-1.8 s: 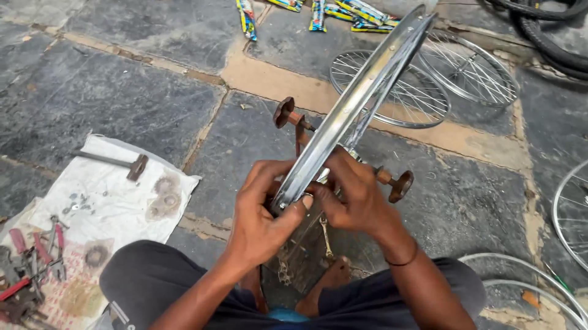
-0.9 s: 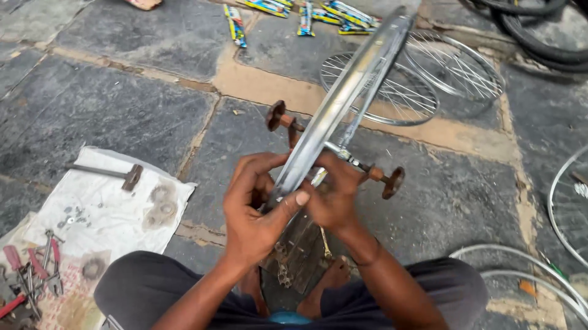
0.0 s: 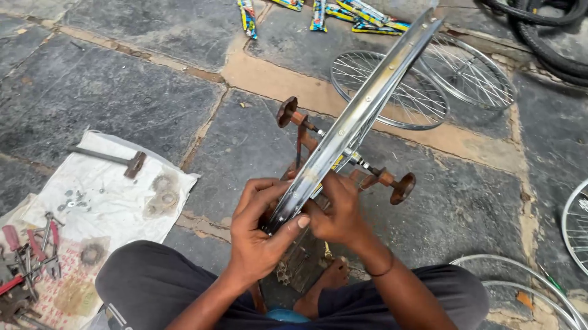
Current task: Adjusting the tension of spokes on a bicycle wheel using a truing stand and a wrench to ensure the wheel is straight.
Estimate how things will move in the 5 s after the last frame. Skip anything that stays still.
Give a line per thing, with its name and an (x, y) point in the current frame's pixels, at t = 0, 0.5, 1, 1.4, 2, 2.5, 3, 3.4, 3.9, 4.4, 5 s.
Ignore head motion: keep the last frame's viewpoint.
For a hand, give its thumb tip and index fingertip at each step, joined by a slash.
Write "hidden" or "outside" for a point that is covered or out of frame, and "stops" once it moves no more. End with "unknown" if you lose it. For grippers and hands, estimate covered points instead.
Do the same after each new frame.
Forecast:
chrome spoked bicycle wheel: (347, 128) (342, 137) (324, 141) (341, 147) (344, 146) (350, 142) (332, 139) (339, 134) stops
small metal spoke wrench: (317, 191) hidden hidden hidden hidden hidden hidden hidden (311, 198) (306, 207) (314, 198)
left hand: (304, 217)/(289, 180) (317, 209)/(299, 153) (217, 236)/(230, 234) (277, 259)/(268, 237) (286, 236)/(264, 207) (308, 226)/(290, 208) (275, 251)/(263, 244) (280, 249)/(263, 216) (296, 229)/(283, 195) (293, 227)/(277, 190) (300, 221)/(287, 184)
right hand: (297, 200)/(292, 175) (319, 205)/(324, 185) (295, 238)/(311, 247) (298, 233)/(312, 243) (292, 231)/(313, 249) (294, 229)/(311, 242) (293, 227)/(313, 244) (284, 239)/(289, 222) (298, 214)/(292, 178) (288, 201)/(295, 190) (302, 205)/(285, 170)

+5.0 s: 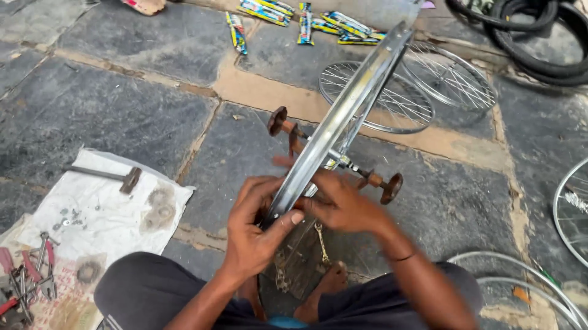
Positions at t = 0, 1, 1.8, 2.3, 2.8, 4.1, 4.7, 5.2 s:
chrome spoked bicycle wheel: (333, 130) (334, 124) (338, 123) (332, 148) (333, 154) (330, 148) (335, 150) (329, 147)
small metal spoke wrench: (311, 190) (325, 182) (305, 198) hidden hidden hidden hidden (313, 238)
left hand: (298, 212)/(283, 178) (304, 219)/(278, 171) (304, 207)/(293, 171) (238, 230)/(254, 225) (267, 266)/(260, 249) (272, 249)/(253, 232) (308, 225)/(286, 202) (275, 261)/(265, 252)
right hand: (299, 197)/(281, 164) (322, 191)/(335, 176) (290, 200)/(305, 180) (339, 214)/(337, 215) (290, 242)/(313, 256) (290, 239)/(311, 257) (295, 244)/(310, 255) (299, 240)/(317, 242)

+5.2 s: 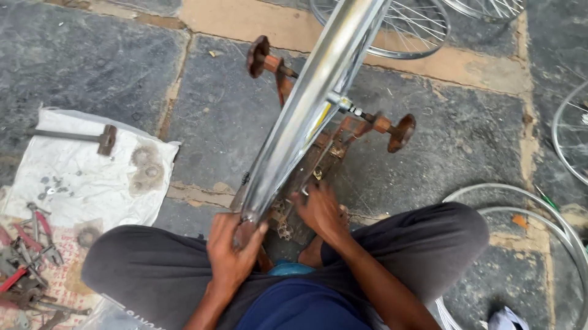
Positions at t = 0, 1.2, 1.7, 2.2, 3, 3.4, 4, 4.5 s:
chrome spoked bicycle wheel: (314, 90) (318, 71) (307, 71) (310, 75) (315, 84) (305, 73) (311, 65) (315, 65)
small metal spoke wrench: (305, 192) (283, 169) (289, 153) (285, 151) stops
left hand: (262, 223)/(250, 214) (274, 187)/(249, 147) (267, 187)/(238, 132) (273, 187)/(253, 145) (273, 198)/(250, 161) (264, 196)/(242, 157) (261, 144)/(249, 149) (266, 147)/(256, 135)
right hand: (290, 195)/(310, 195) (264, 177)/(281, 153) (285, 158)/(287, 130) (277, 173)/(257, 134) (264, 176)/(252, 152) (277, 169)/(268, 149) (271, 156)/(289, 130) (292, 136)/(280, 121)

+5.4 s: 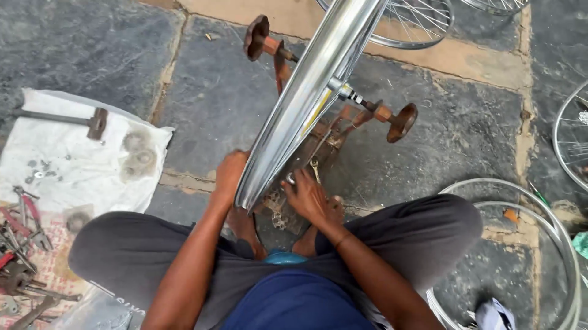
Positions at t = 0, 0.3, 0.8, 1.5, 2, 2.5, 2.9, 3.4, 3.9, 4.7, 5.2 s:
chrome spoked bicycle wheel: (314, 75) (318, 82) (319, 80) (328, 83) (328, 82) (322, 82) (315, 80) (325, 84) (322, 78) (309, 52) (315, 57)
small metal spoke wrench: (290, 179) (292, 179) (291, 177) (294, 180) (293, 178) (291, 180) (291, 180) (292, 180) (285, 189) (284, 148) (289, 147)
left hand: (251, 162)/(246, 159) (252, 170)/(250, 170) (254, 166)/(254, 161) (267, 209)/(257, 192) (266, 208)/(257, 193) (258, 208)/(240, 196) (318, 141)/(276, 88) (264, 208)/(254, 199) (252, 214)/(233, 193) (266, 170)/(240, 131) (273, 179)/(244, 130)
right hand: (284, 184)/(294, 178) (281, 181)/(294, 177) (282, 179)/(293, 177) (288, 177)/(289, 168) (289, 178)/(291, 171) (287, 178)/(291, 173) (290, 180)/(295, 171) (286, 181)/(293, 178) (286, 196)/(291, 185) (243, 168)/(263, 144) (288, 151)/(278, 111)

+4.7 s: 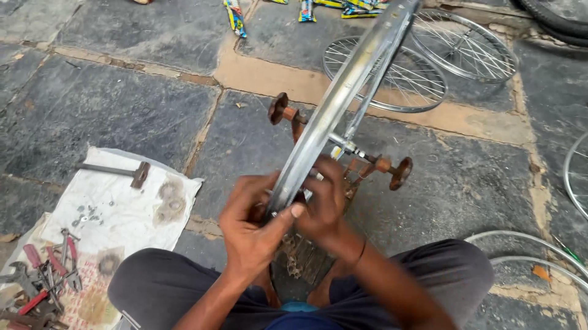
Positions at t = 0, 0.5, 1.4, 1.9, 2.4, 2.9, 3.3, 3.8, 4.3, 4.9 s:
chrome spoked bicycle wheel: (333, 115) (337, 118) (342, 122) (335, 133) (344, 138) (340, 137) (339, 132) (343, 136) (333, 135) (338, 130)
small metal spoke wrench: (311, 188) (315, 187) (316, 202) (333, 225) hidden hidden hidden hidden hidden (305, 212)
left hand: (296, 205)/(275, 172) (301, 212)/(279, 171) (316, 210)/(307, 173) (238, 226)/(251, 226) (277, 253)/(272, 237) (289, 247)/(281, 239) (282, 245)/(264, 233) (300, 236)/(278, 216) (283, 250)/(272, 249) (301, 227)/(284, 192)
right hand: (276, 203)/(293, 184) (314, 190)/(307, 158) (306, 203)/(316, 184) (324, 223)/(336, 229) (303, 226)/(323, 241) (302, 224)/(322, 239) (302, 223)/(323, 241) (304, 225)/(322, 239) (302, 223)/(323, 241) (307, 202)/(313, 182)

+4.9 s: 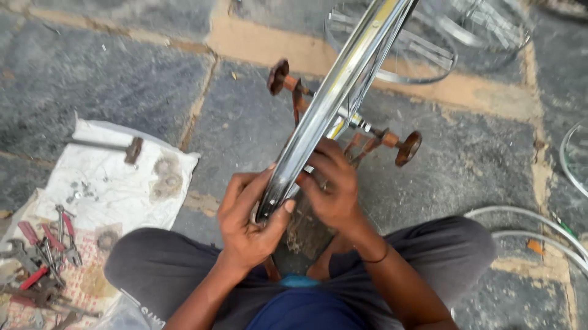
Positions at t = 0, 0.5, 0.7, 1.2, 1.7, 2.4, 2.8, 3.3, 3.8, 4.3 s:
chrome spoked bicycle wheel: (327, 99) (341, 84) (333, 88) (327, 86) (330, 93) (329, 102) (344, 126) (340, 122) (338, 119) (334, 114)
small metal spoke wrench: (294, 189) (311, 166) (309, 165) (305, 164) (303, 164) (337, 191) (348, 200) (319, 212) (279, 238) (275, 237)
left hand: (290, 204)/(270, 168) (296, 188)/(275, 151) (296, 188)/(282, 147) (287, 198)/(264, 155) (289, 196)/(274, 165) (305, 185)/(278, 125) (251, 185)/(247, 181) (272, 200)/(269, 198) (272, 198)/(270, 196) (267, 197)/(269, 195)
right hand: (296, 179)/(301, 157) (284, 164)/(295, 149) (276, 181)/(297, 162) (295, 171)/(300, 148) (290, 186)/(272, 157) (312, 176)/(317, 155) (345, 204)/(347, 201) (317, 216)/(321, 216) (273, 236)/(284, 238) (269, 234)/(277, 236)

